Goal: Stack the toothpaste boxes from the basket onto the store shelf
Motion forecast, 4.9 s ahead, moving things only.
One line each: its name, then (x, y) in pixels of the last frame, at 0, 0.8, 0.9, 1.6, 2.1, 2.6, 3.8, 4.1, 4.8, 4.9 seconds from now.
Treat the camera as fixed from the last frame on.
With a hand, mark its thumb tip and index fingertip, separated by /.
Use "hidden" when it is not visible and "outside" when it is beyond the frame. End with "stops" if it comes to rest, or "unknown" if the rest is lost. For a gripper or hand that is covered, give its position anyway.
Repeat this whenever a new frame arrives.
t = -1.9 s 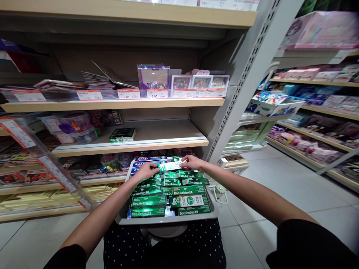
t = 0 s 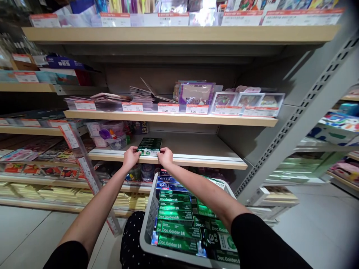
green toothpaste box: hidden hidden hidden (231, 206) (231, 204) (216, 190) (150, 153) stops
left hand: (141, 152)/(138, 149) (144, 150)/(139, 145) (143, 150)/(137, 145) (213, 212)/(218, 203) (219, 196)/(219, 190) (209, 189)/(203, 182) (142, 153)/(140, 150) (142, 152)/(139, 150) (144, 150)/(140, 146) (144, 150)/(139, 145)
right hand: (158, 153)/(159, 151) (158, 152)/(160, 149) (159, 153)/(162, 149) (255, 211)/(243, 199) (251, 211)/(240, 200) (231, 190)/(227, 185) (159, 155)/(162, 153) (159, 153)/(161, 151) (157, 151)/(160, 150) (157, 149)/(161, 149)

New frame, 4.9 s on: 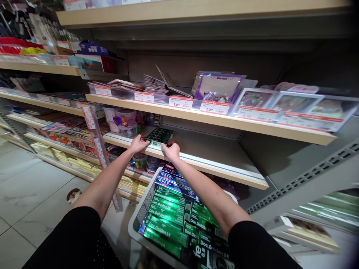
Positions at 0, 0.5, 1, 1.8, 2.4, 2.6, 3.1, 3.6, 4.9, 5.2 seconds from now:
green toothpaste box: (230, 235) (230, 235) (234, 236) (223, 204) (162, 153) (154, 146) (156, 144) stops
green toothpaste box: hidden hidden hidden hidden hidden hidden hidden hidden (206, 214) (204, 206)
left hand: (151, 142)/(147, 136) (176, 191)/(181, 187) (229, 251)/(237, 236) (214, 203)/(212, 195) (152, 152)/(151, 148) (146, 146)/(145, 142) (148, 142)/(147, 139) (149, 141)/(148, 136) (191, 204)/(194, 196) (190, 197)/(188, 185)
right hand: (163, 144)/(167, 144) (213, 188)/(212, 180) outside/(255, 246) (246, 222)/(246, 216) (171, 158)/(177, 155) (164, 152)/(168, 150) (164, 147)/(166, 146) (165, 145)/(167, 143) (217, 225)/(212, 209) (215, 212)/(215, 202)

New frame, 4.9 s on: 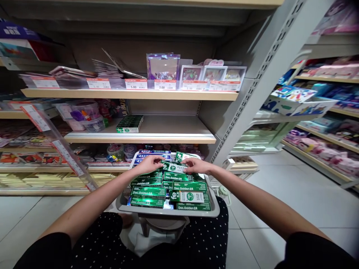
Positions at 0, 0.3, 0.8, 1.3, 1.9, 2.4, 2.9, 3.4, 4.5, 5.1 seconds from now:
green toothpaste box: (174, 167) (173, 163) (136, 138) (127, 132) (127, 130) stops
green toothpaste box: hidden hidden hidden hidden hidden hidden (143, 167) (145, 169) (145, 167) (125, 138)
left hand: (164, 165)/(166, 160) (162, 162)/(161, 155) (127, 138)/(123, 136) (118, 132)/(116, 129) (119, 128)/(117, 128) (119, 128)/(115, 127) (125, 158)/(128, 155) (131, 173)/(136, 166) (131, 168)/(131, 160) (114, 137)/(114, 135)
right hand: (184, 173)/(180, 165) (181, 164)/(182, 159) (145, 139)/(150, 135) (135, 132)/(138, 129) (136, 130)/(138, 128) (135, 129)/(137, 128) (147, 154)/(145, 150) (154, 168)/(153, 164) (154, 166)/(154, 161) (134, 140)/(138, 137)

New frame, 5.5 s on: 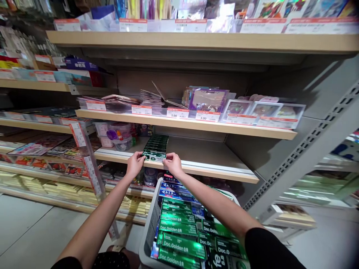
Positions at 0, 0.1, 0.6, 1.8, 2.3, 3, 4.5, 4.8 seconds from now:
green toothpaste box: hidden hidden hidden hidden (180, 216) (176, 217) (162, 177) (163, 171)
green toothpaste box: hidden hidden hidden hidden hidden (179, 228) (189, 200) (196, 214)
left hand: (145, 156)/(144, 154) (146, 156)/(144, 153) (147, 153)/(144, 152) (145, 155)/(145, 151) (165, 218)/(171, 212) (166, 214)/(169, 207) (153, 171)/(152, 167) (153, 167)/(152, 163)
right hand: (163, 159)/(167, 156) (163, 159)/(166, 156) (164, 157)/(166, 154) (168, 158)/(172, 153) (195, 222)/(187, 212) (191, 223)/(184, 209) (172, 184)/(169, 176) (171, 176)/(172, 174)

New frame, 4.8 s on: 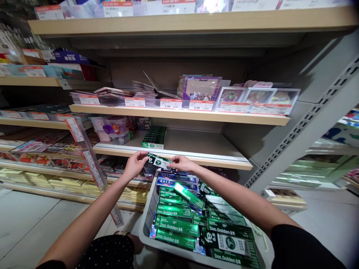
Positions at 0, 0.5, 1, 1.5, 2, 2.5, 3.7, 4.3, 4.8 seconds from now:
green toothpaste box: (159, 161) (151, 149) (153, 146) (153, 145) (153, 146) (153, 146) (153, 146) hidden hidden
green toothpaste box: (189, 195) (189, 195) (189, 195) (189, 195) (189, 195) (187, 199) (166, 174) (152, 147) (154, 147)
left hand: (150, 157)/(148, 154) (142, 147)/(141, 145) (144, 144)/(144, 142) (144, 143)/(143, 139) (151, 169)/(154, 164) (187, 206)/(186, 194) (156, 171)/(151, 170) (145, 148)/(142, 145) (147, 145)/(144, 144)
right hand: (167, 165)/(168, 164) (160, 151)/(164, 149) (163, 147)/(163, 145) (163, 146)/(164, 143) (191, 173)/(187, 166) (202, 207)/(197, 197) (176, 175)/(179, 171) (161, 151)/(164, 148) (163, 147)/(164, 147)

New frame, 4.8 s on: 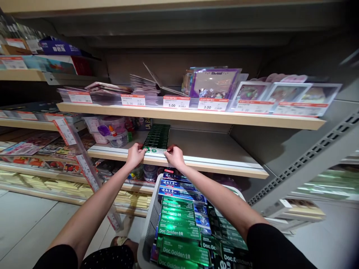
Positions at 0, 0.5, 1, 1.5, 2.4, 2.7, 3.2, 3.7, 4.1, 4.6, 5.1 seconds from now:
green toothpaste box: hidden hidden hidden (178, 217) (177, 223) (161, 180) (153, 157) (153, 155) (152, 154) (155, 158) (155, 158)
green toothpaste box: outside outside outside outside outside outside outside outside outside outside (231, 243)
left hand: (147, 149)/(143, 148) (147, 149)/(142, 146) (143, 146)/(140, 142) (158, 226)/(163, 216) (162, 224)/(164, 214) (148, 182)/(147, 170) (143, 156)/(141, 152) (144, 154)/(142, 150) (142, 154)/(139, 148) (202, 252)/(202, 217) outside/(237, 229)
right hand: (165, 152)/(167, 152) (165, 152)/(166, 152) (169, 149)/(171, 150) (198, 238)/(189, 221) (192, 226)/(191, 216) (174, 185)/(175, 177) (163, 159)/(167, 156) (164, 157)/(167, 156) (164, 158)/(167, 155) (255, 250)/(235, 214) outside/(249, 230)

